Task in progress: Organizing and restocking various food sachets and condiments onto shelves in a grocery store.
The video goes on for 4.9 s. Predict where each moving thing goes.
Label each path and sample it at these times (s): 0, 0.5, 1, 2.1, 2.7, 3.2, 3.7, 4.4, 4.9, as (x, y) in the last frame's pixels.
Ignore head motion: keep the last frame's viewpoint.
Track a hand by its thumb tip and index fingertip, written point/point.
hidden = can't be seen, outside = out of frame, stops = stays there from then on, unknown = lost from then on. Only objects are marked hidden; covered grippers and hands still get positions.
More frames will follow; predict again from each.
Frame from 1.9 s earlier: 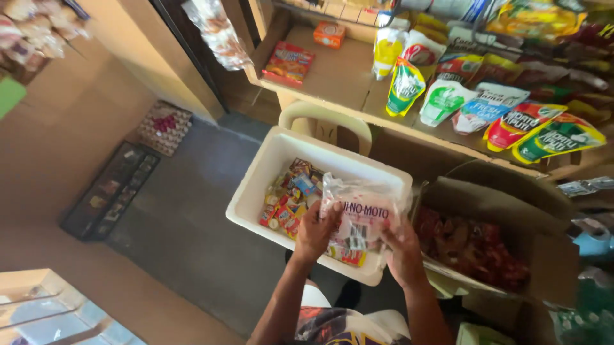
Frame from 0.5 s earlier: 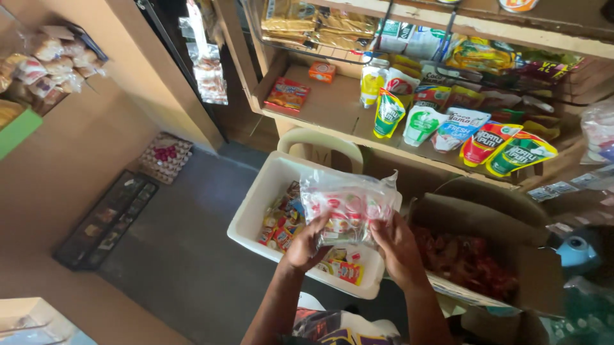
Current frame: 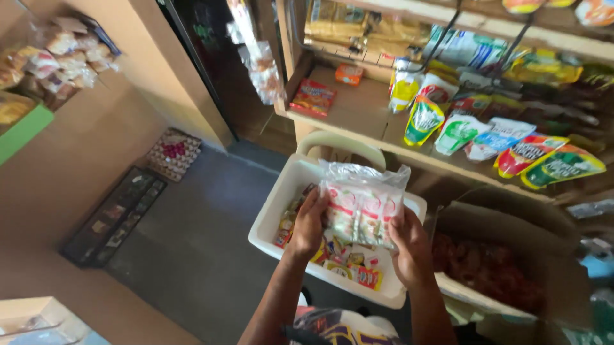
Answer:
clear Ajinomoto bag of seasoning sachets: (363, 204) (315, 172) (326, 149) (441, 101) (546, 163) (424, 144) (554, 151) (531, 126) (550, 101)
left hand: (328, 194)/(336, 195) (324, 200)/(323, 172) (297, 169)/(305, 150) (376, 137)/(397, 99) (471, 176)/(411, 69) (378, 128)/(373, 106) (513, 178)/(502, 138) (511, 135)/(528, 110) (539, 111)/(549, 73)
right hand: (392, 224)/(393, 206) (325, 227)/(332, 200) (359, 170)/(365, 155) (571, 250)/outside (555, 195)/(588, 164) (444, 211)/(475, 167) (555, 176)/(597, 175) (534, 139)/(562, 130) (556, 108)/(569, 98)

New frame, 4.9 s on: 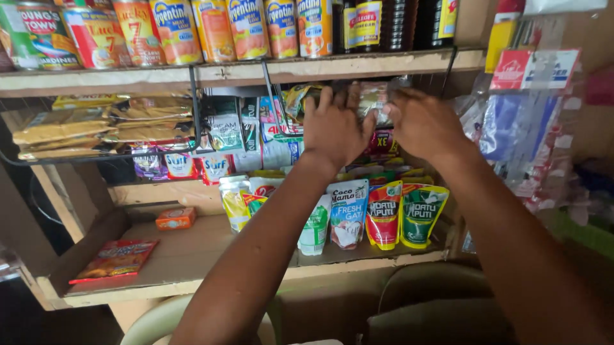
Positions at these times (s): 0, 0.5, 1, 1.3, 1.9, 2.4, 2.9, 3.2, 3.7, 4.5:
clear Ajinomoto bag of seasoning sachets: (376, 102) (364, 124) (317, 151) stops
left hand: (374, 114)/(355, 81) (361, 118)/(344, 106) (350, 131)/(342, 100) (349, 202)/(341, 160) outside outside outside outside outside outside
right hand: (386, 106)/(391, 98) (383, 123)/(392, 117) (380, 142)/(395, 109) (406, 201)/(411, 158) outside outside outside outside outside outside

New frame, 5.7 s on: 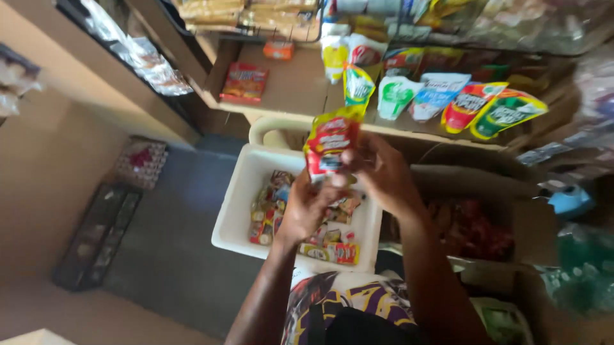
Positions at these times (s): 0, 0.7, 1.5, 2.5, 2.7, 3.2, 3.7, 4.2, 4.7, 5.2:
red and yellow Papa banana ketchup pouch: (332, 144) (348, 139) (294, 159) (300, 169) (291, 163) (320, 118) (309, 135) (314, 147) (271, 137) (298, 91)
left hand: (331, 185)/(332, 169) (340, 180)/(313, 139) (271, 164)/(298, 157) (274, 149)/(284, 151) (261, 139)/(273, 147) (318, 163)/(307, 137) (311, 168)/(316, 150) (308, 168)/(308, 151) (263, 150)/(262, 132) (288, 99)/(286, 93)
right hand: (347, 156)/(345, 142) (358, 151)/(356, 147) (307, 186)/(317, 175) (320, 182)/(326, 178) (314, 193)/(316, 175) (343, 163)/(344, 158) (345, 168)/(347, 156) (319, 167)/(326, 154) (289, 155)/(295, 148) (303, 109)/(316, 91)

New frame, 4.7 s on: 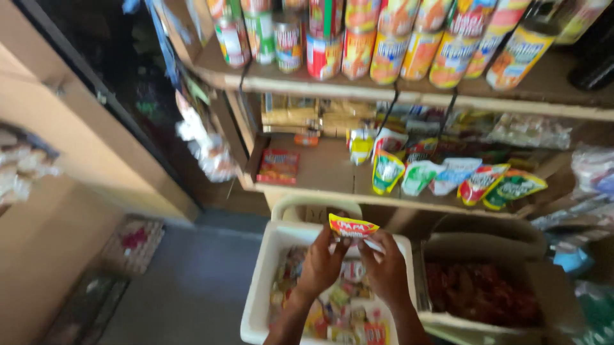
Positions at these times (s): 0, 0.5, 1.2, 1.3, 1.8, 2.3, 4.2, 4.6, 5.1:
red and yellow Papa banana ketchup pouch: (352, 229) (353, 187) (343, 172) (343, 171) (345, 166) (347, 161) hidden hidden hidden
left hand: (346, 242)/(341, 224) (346, 192)/(343, 187) (343, 165)/(337, 161) (344, 165)/(336, 159) (346, 159)/(337, 151) (345, 159)/(335, 150) (336, 274)/(334, 268) (330, 279)/(335, 273) (335, 282)/(330, 275)
right hand: (361, 245)/(365, 237) (356, 199)/(368, 185) (350, 182)/(355, 165) (349, 180)/(354, 162) (350, 178)/(352, 165) (353, 174)/(352, 164) (341, 238)/(339, 236) (352, 282)/(350, 276) (356, 272)/(355, 270)

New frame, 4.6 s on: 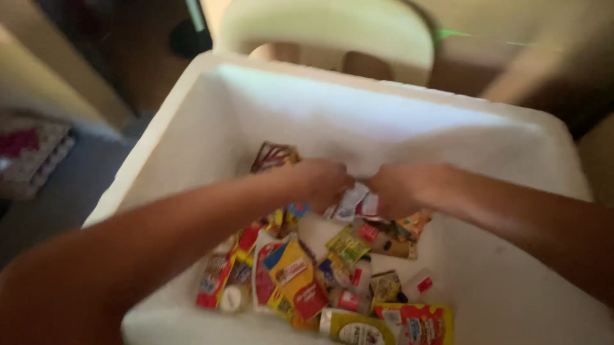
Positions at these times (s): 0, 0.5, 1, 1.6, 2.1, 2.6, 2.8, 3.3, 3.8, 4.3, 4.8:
white and red Silver Swan soy sauce pouch: (372, 203) (369, 201) (443, 107) hidden hidden hidden hidden hidden hidden hidden hidden
left hand: (330, 207)/(341, 196) (341, 213)/(331, 199) (397, 107)/(378, 129) outside outside outside outside outside outside unknown
right hand: (386, 212)/(377, 201) (388, 196)/(385, 193) (469, 102)/(475, 99) outside outside outside outside (459, 45)/outside (480, 33)/outside outside outside

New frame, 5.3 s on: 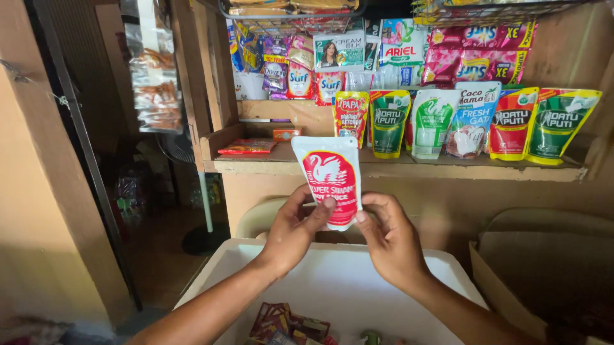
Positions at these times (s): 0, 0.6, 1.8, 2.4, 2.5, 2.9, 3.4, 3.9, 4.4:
white and red Silver Swan soy sauce pouch: (330, 181) (341, 129) (350, 122) (348, 123) (350, 124) (348, 124) hidden hidden hidden
left hand: (326, 199)/(329, 190) (339, 150)/(332, 133) (341, 146)/(331, 135) (346, 150)/(333, 147) (346, 151)/(334, 148) (340, 148)/(327, 139) (299, 306)/(300, 291) outside outside
right hand: (358, 218)/(360, 204) (345, 153)/(356, 133) (350, 148)/(357, 145) (349, 149)/(358, 148) (350, 151)/(360, 150) (350, 150)/(360, 150) (314, 210)/(314, 211) outside/(299, 341) outside

